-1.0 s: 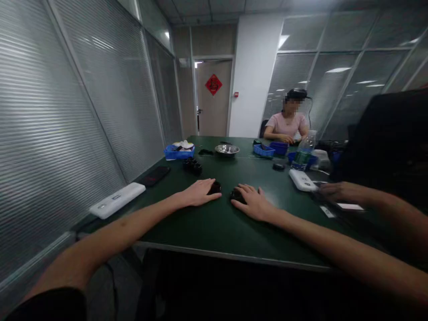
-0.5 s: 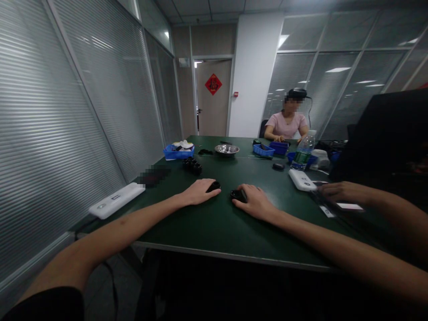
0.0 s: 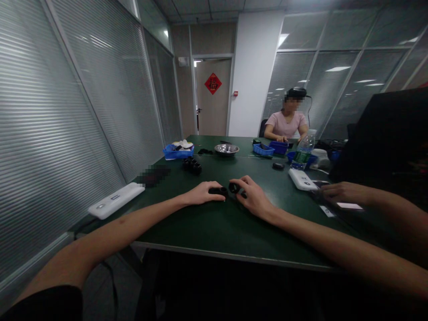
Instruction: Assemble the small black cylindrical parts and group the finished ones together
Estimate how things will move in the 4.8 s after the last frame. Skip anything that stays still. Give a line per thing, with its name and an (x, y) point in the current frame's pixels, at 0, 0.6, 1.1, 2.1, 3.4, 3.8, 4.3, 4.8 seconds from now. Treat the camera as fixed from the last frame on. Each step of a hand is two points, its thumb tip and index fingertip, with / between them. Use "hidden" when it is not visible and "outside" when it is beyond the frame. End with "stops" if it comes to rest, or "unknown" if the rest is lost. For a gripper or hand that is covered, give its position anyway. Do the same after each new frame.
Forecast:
small black cylindrical part: (217, 192) (218, 193) (246, 178) hidden (276, 167) stops
small black cylindrical part: (234, 188) (228, 194) (250, 178) hidden (280, 166) stops
small black cylindrical part: (197, 169) (197, 169) (197, 169) (196, 167) (217, 190) stops
small black cylindrical part: hidden hidden hidden (198, 169) (225, 190) stops
left hand: (225, 199)/(227, 194) (227, 203)/(229, 197) (224, 196)/(226, 186) (195, 170)/(197, 163) (226, 202)/(228, 190) stops
right hand: (237, 194)/(230, 183) (231, 205)/(217, 189) (250, 184)/(242, 174) unknown

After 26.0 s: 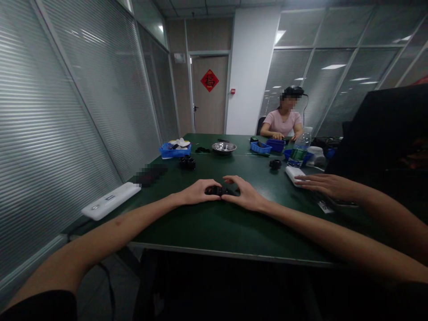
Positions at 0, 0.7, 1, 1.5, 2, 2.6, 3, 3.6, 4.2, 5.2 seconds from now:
right hand: (225, 197)/(224, 179) (224, 200)/(223, 183) (224, 195)/(224, 182) (224, 197)/(223, 183) (224, 199)/(224, 187) (224, 200)/(223, 186) (224, 200)/(225, 190) (225, 193)/(226, 186) (223, 196)/(223, 186) (222, 200)/(222, 189)

